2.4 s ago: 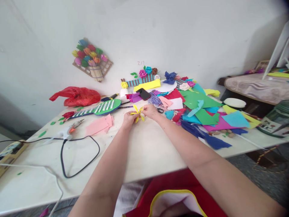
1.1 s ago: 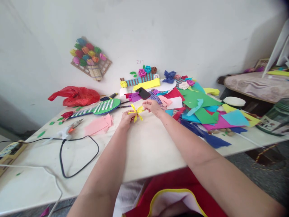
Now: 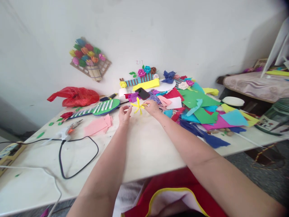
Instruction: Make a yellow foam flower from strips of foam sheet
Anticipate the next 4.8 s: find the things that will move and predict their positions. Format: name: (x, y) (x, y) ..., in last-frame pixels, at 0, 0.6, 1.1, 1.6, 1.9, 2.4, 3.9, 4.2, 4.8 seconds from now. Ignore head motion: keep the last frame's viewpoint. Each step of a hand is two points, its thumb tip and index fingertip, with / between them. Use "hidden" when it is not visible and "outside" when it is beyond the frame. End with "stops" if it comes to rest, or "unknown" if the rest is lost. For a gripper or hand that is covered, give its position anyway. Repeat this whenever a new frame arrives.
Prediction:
left hand: (132, 107)/(130, 108) (141, 111)/(140, 114) (141, 112)/(140, 113) (141, 110)/(140, 113) (141, 111)/(140, 114) stops
right hand: (143, 105)/(143, 107) (141, 109)/(141, 110) stops

